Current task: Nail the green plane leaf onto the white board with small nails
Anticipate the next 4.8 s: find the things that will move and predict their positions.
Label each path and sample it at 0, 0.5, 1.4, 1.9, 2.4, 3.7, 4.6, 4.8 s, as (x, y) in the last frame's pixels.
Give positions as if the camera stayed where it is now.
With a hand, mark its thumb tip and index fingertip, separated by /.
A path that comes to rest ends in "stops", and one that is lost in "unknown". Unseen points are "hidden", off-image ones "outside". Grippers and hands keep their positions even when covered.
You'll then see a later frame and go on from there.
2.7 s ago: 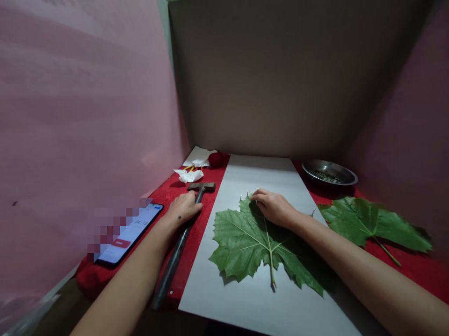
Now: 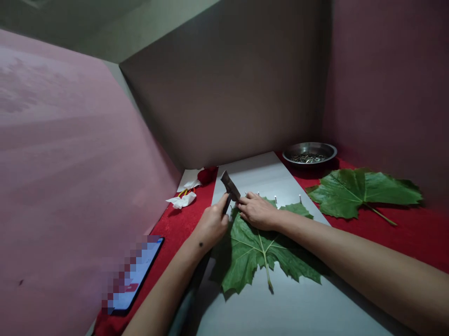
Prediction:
dark-handled hammer: (213, 233) (209, 229) (181, 247) (187, 237) stops
left hand: (223, 213)/(227, 192) (220, 213)/(222, 193) (194, 221)/(198, 206) (214, 219)/(216, 212) (262, 252)/(256, 237) (258, 251)/(258, 235) (256, 240)/(254, 240) (256, 239)/(254, 238)
right hand: (238, 213)/(237, 208) (238, 214)/(237, 209) (238, 213)/(237, 211) (240, 213)/(239, 213) (249, 211)/(240, 213) unknown

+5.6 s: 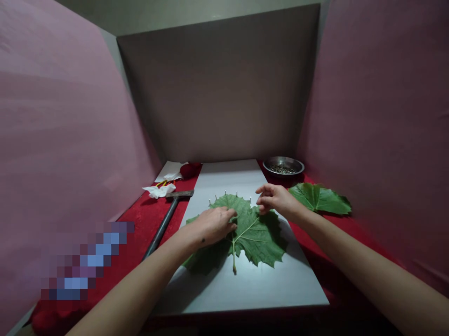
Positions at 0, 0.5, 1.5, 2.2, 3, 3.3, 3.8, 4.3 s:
left hand: (235, 226)/(236, 218) (250, 226)/(250, 220) (249, 226)/(248, 221) (249, 226)/(249, 221) (249, 226)/(250, 221) (250, 225)/(250, 220) (249, 226)/(251, 219) (245, 220)/(245, 221)
right hand: (258, 201)/(257, 193) (254, 202)/(253, 203) (253, 206)/(249, 206) stops

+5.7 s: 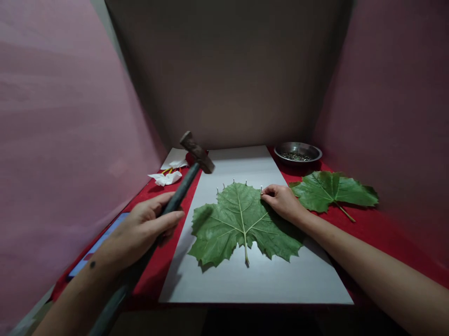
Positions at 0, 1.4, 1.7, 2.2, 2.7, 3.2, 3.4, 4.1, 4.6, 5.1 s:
dark-handled hammer: (164, 217) (233, 215) (235, 215) (234, 213) (238, 221) (240, 228) (239, 217) (242, 227) (243, 222) (221, 214)
left hand: (189, 212)/(190, 204) (242, 224)/(243, 191) (244, 226)/(244, 193) (243, 224)/(241, 190) (243, 226)/(243, 195) (244, 231)/(247, 200) (242, 227)/(244, 194) (245, 231)/(249, 199) (246, 227)/(250, 196) (231, 220)/(227, 189)
right hand: (263, 196)/(260, 198) (264, 196)/(259, 199) (264, 196)/(260, 199) (265, 196)/(260, 199) (265, 196)/(261, 199) (266, 197)/(261, 199) (265, 197)/(261, 199) (266, 197)/(265, 199) (269, 199)/(265, 188) (271, 199)/(266, 189)

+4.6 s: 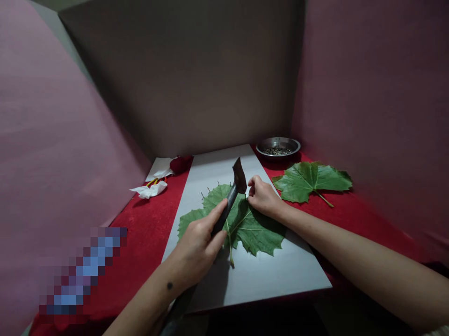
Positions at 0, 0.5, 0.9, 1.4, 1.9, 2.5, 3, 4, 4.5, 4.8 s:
dark-handled hammer: (217, 227) (195, 222) (135, 247) (147, 252) (156, 245) (159, 231) stops
left hand: (225, 230)/(229, 199) (208, 226)/(205, 195) (151, 224)/(153, 211) (161, 225)/(162, 222) (168, 228)/(168, 226) (245, 233)/(237, 202) (246, 233)/(240, 202) (249, 233)/(245, 206) (244, 226)/(243, 205) (241, 219)/(246, 209)
right hand: (253, 197)/(248, 187) (255, 198)/(248, 188) (253, 196)/(246, 195) (252, 200)/(246, 204) (264, 187)/(258, 189) (275, 180)/(267, 182) (269, 195)/(261, 199) (272, 189)/(262, 192) (261, 206)/(256, 210) (261, 206)/(256, 210)

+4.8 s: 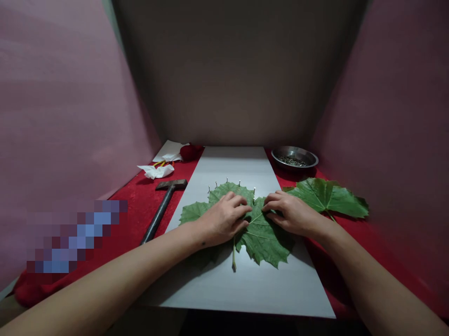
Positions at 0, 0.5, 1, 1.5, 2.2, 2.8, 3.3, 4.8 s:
small metal nail: hidden hidden hidden hidden hidden (296, 147) (275, 169) (260, 191)
left hand: (247, 221)/(254, 212) (251, 221)/(256, 221) (252, 223)/(261, 219) (253, 221)/(262, 217) (247, 222)/(258, 211) (249, 226)/(257, 215) (251, 227)/(258, 219) (259, 233)/(262, 217)
right hand: (269, 214)/(263, 216) (288, 192)/(277, 194) (292, 187)/(282, 188) (275, 205)/(264, 207) (295, 163)/(291, 161) (298, 147)/(294, 146) (281, 167)/(276, 170) (265, 191)/(258, 186)

